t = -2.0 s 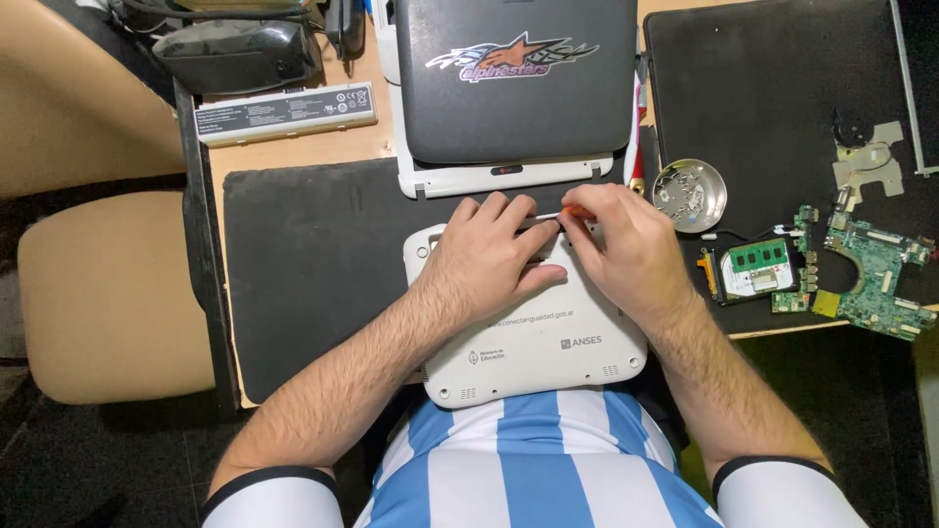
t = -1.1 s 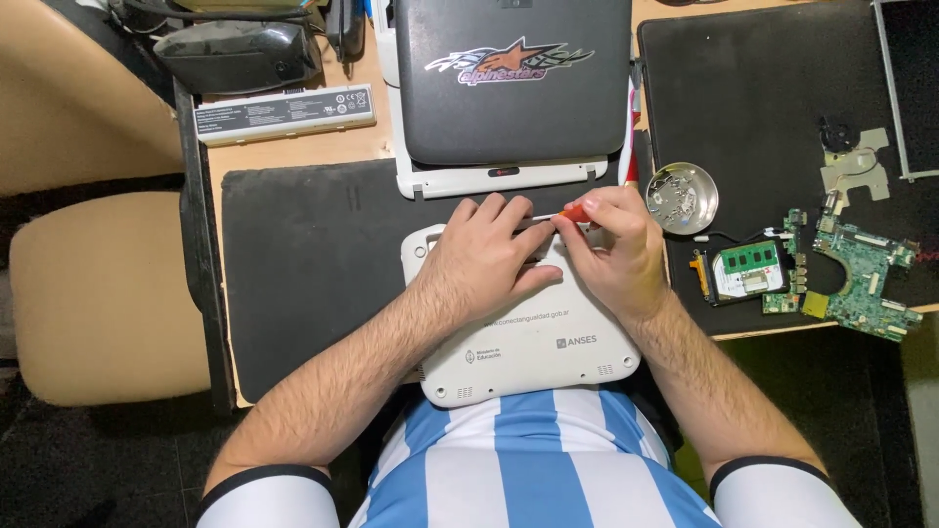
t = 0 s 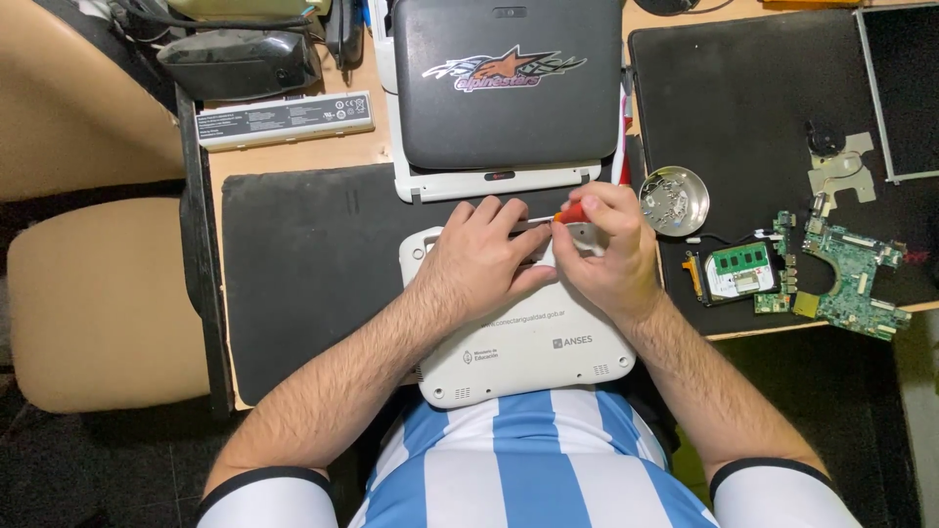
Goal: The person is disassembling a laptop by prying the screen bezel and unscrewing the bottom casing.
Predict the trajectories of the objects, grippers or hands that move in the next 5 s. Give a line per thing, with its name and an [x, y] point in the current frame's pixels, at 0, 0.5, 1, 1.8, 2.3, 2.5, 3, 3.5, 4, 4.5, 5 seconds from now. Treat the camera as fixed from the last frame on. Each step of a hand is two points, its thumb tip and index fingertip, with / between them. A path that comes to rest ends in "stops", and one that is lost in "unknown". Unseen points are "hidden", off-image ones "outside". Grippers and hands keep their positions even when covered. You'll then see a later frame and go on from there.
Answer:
red and orange screwdriver: [572, 213] [566, 215] [575, 213] [567, 216] [580, 227] [623, 239] [719, 181] [719, 180] [650, 172] [535, 152] [525, 167]
left hand: [557, 271]/[541, 233] [556, 272]/[541, 234] [553, 272]/[535, 235] [553, 271]/[537, 234] [552, 276]/[546, 230] [552, 279]/[547, 230] [554, 273]/[548, 228] [537, 250]/[529, 231] [481, 226]/[478, 221] [480, 219]/[471, 200] [477, 211]/[479, 206]
right hand: [554, 214]/[581, 204] [554, 219]/[577, 209] [558, 215]/[587, 206] [554, 218]/[573, 206] [562, 230]/[592, 213] [598, 238]/[647, 223] [695, 184]/[744, 162] [693, 184]/[743, 160] [629, 180]/[702, 136] [519, 168]/[568, 107] [507, 187]/[550, 128]

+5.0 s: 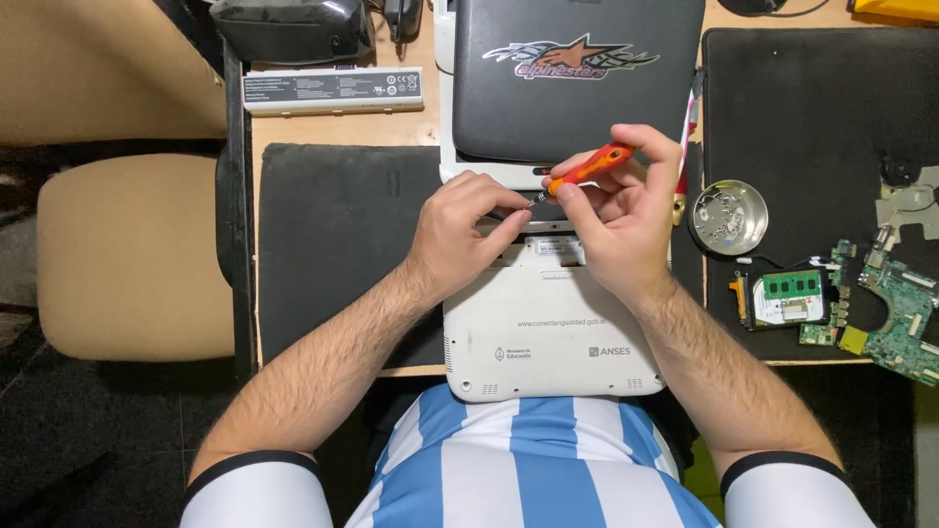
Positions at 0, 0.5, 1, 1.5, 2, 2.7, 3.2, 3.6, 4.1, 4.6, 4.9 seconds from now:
red and orange screwdriver: [585, 169] [575, 183] [576, 188] [553, 206] [547, 214] [538, 223] [522, 229] [520, 224] [516, 228] stops
left hand: [525, 209]/[528, 203] [522, 211]/[523, 208] [524, 216]/[522, 205] [488, 230]/[492, 223] [493, 248]/[488, 241] stops
right hand: [562, 187]/[619, 130] [552, 200]/[609, 146] [549, 205]/[612, 160] [532, 222]/[571, 183] [533, 225]/[561, 196] [524, 227]/[546, 208] [518, 229]/[526, 217] [509, 227]/[512, 210] [511, 228]/[501, 216] stops

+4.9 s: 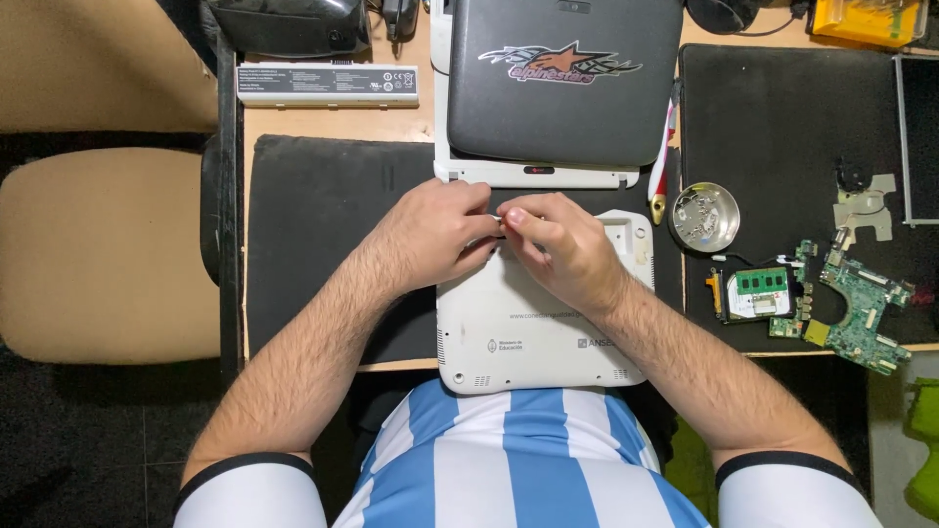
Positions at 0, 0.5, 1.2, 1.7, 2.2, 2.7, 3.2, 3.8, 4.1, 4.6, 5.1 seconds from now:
red and orange screwdriver: [509, 220] [520, 217] [520, 214] [512, 220] [508, 220] [517, 216] [517, 213] [512, 216] [519, 220] [668, 291] [726, 295]
right hand: [507, 225]/[501, 213] [513, 221]/[523, 210] [518, 219]/[525, 204] [512, 222]/[508, 209] [513, 223]/[505, 212] [514, 224]/[518, 207] [513, 220]/[519, 205] [513, 222]/[514, 206] [516, 222]/[515, 211] [641, 300]/[700, 261] [715, 290]/[768, 270]

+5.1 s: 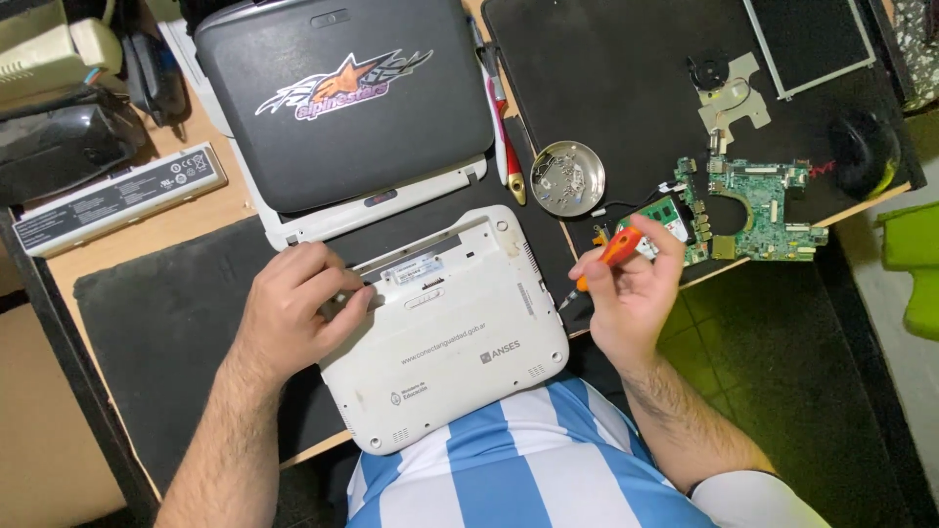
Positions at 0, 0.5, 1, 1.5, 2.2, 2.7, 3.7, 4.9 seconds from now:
red and orange screwdriver: [606, 260] [619, 166] [605, 166] [597, 175] [621, 179] [491, 221] [454, 247] [515, 219]
left hand: [370, 284]/[358, 294] [366, 284]/[356, 293] [368, 284]/[355, 292] [366, 284]/[355, 293] [367, 285]/[357, 294] [383, 280]/[380, 280] [401, 290]/[398, 288] [370, 276]/[372, 276]
right hand: [592, 260]/[638, 218] [596, 177]/[657, 138] [588, 175]/[638, 137] [579, 182]/[622, 144] [599, 191]/[651, 138] [478, 239]/[506, 176] [443, 262]/[465, 205] [504, 220]/[541, 187]

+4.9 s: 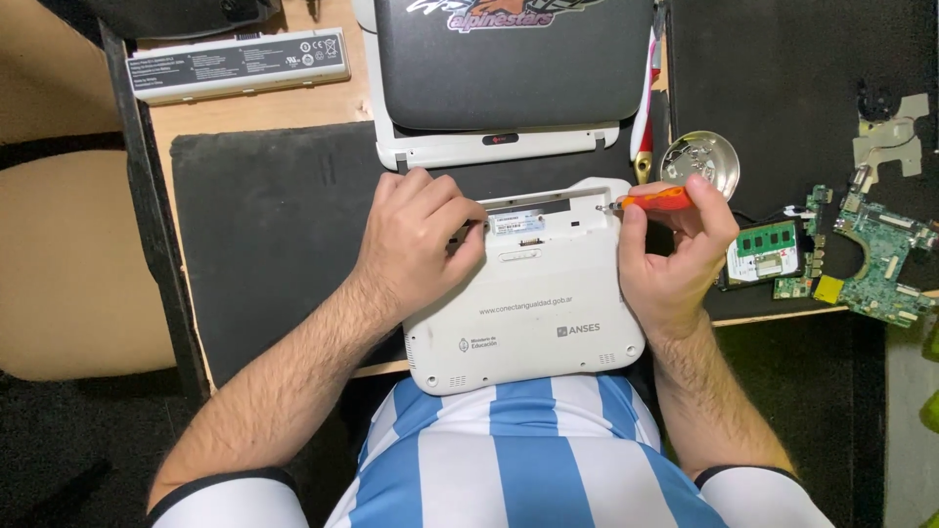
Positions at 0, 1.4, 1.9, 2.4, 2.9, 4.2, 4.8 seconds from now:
red and orange screwdriver: [650, 201] [634, 195] [637, 190] [639, 191] [643, 204] [634, 189] [621, 210]
right hand: [634, 199]/[696, 175] [619, 192]/[661, 177] [620, 187]/[664, 173] [623, 189]/[668, 175] [622, 194]/[676, 183] [614, 192]/[657, 177] [601, 206]/[640, 205]

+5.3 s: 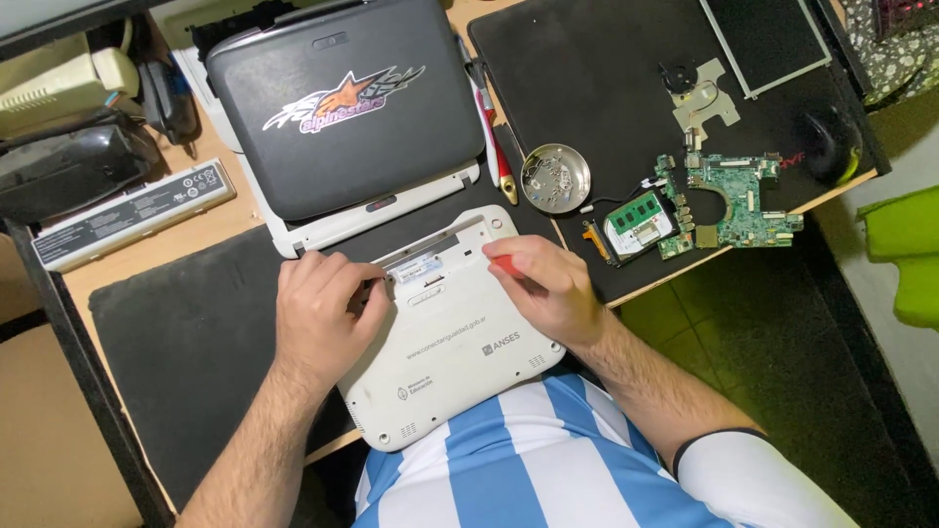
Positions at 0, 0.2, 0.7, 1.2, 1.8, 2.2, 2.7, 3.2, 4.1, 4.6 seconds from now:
red and orange screwdriver: [503, 264] [581, 223] [599, 163] [594, 165] [614, 156] [608, 159] [473, 216] [445, 230] [470, 218] [461, 237]
left hand: [373, 279]/[378, 279] [375, 279]/[381, 280] [382, 277]/[381, 280] [383, 278]/[380, 279] [382, 279]/[380, 282] [384, 279]/[379, 283] [394, 286]/[385, 279] [394, 285]/[387, 288] [403, 289]/[386, 278] [416, 303]/[389, 290]
right hand: [485, 264]/[509, 256] [563, 223]/[614, 204] [586, 170]/[618, 140] [583, 171]/[611, 141] [599, 160]/[638, 125] [591, 164]/[636, 127] [466, 227]/[491, 167] [438, 244]/[457, 183] [457, 231]/[487, 179] [453, 245]/[470, 205]

